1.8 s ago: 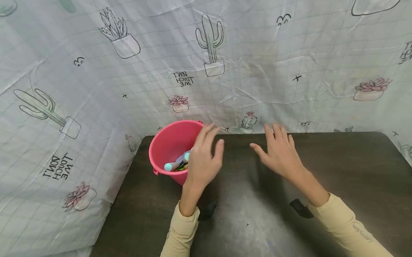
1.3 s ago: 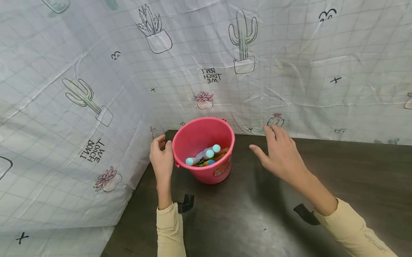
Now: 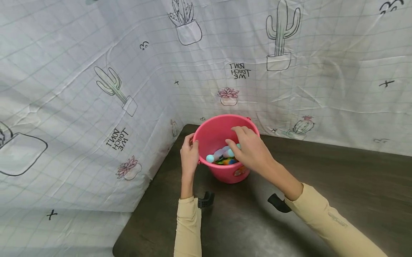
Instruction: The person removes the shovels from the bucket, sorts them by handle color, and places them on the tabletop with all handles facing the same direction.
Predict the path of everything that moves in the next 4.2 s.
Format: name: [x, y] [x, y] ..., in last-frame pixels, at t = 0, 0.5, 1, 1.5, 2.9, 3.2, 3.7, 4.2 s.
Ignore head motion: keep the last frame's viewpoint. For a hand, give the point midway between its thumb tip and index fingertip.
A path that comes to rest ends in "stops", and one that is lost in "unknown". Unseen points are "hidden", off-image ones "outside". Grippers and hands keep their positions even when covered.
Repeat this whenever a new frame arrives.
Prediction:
right hand: [237, 137] [225, 139] [217, 145] [215, 149] [215, 157] [215, 157] [218, 151] [226, 144]

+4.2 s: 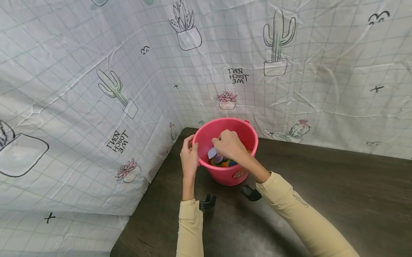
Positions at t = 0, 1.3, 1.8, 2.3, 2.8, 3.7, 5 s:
light blue toy shovel with white handle: [216, 151] [228, 140] [237, 133] [247, 127] [271, 124] [306, 129] [314, 144]
right hand: [225, 146] [241, 137] [251, 135] [259, 135] [276, 134] [308, 141] [314, 154]

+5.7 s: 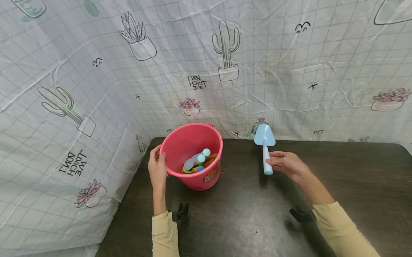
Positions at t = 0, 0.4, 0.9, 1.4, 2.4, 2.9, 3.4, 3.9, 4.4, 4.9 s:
light blue toy shovel with white handle: [265, 148] [266, 152] [268, 155] [268, 155] [270, 158] [270, 159] [264, 161] stops
right hand: [271, 157] [274, 160] [274, 163] [275, 165] [276, 165] [276, 159] [270, 152] [264, 144] [248, 139] [224, 133]

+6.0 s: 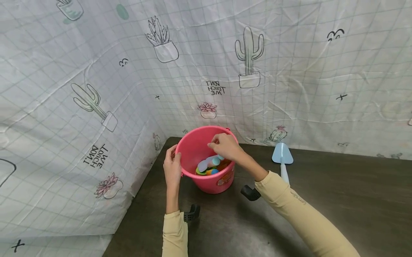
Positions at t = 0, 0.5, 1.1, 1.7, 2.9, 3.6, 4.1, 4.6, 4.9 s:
light blue toy shovel with white handle: [209, 161] [209, 161] [208, 162] [208, 162] [212, 160] [214, 158] [217, 158] [221, 154] [223, 152]
right hand: [217, 146] [217, 155] [223, 154] [222, 156] [222, 151] [225, 148] [228, 144] [235, 139] [236, 140]

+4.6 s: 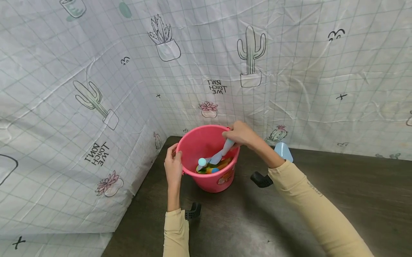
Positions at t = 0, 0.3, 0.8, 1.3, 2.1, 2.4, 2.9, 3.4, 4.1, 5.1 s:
light blue toy shovel with white handle: [222, 153] [223, 151] [221, 145] [220, 144] [231, 128] [239, 127] [252, 126] [264, 129] [282, 133] [301, 137]
right hand: [236, 138] [237, 139] [237, 138] [239, 139] [246, 135] [252, 137] [266, 138] [278, 143] [291, 144] [310, 151]

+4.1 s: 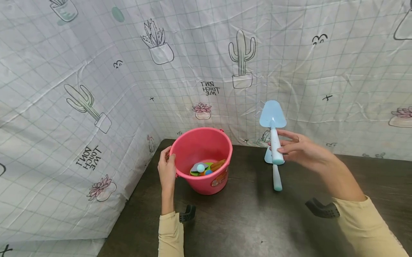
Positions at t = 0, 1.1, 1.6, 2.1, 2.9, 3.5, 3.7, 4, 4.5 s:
light blue toy shovel with white handle: [274, 131] [291, 134] [305, 140] [309, 146] [310, 158] [308, 163] [308, 165] [307, 168] [305, 170]
right hand: [282, 141] [300, 147] [314, 153] [319, 158] [321, 170] [316, 174] [319, 176] stops

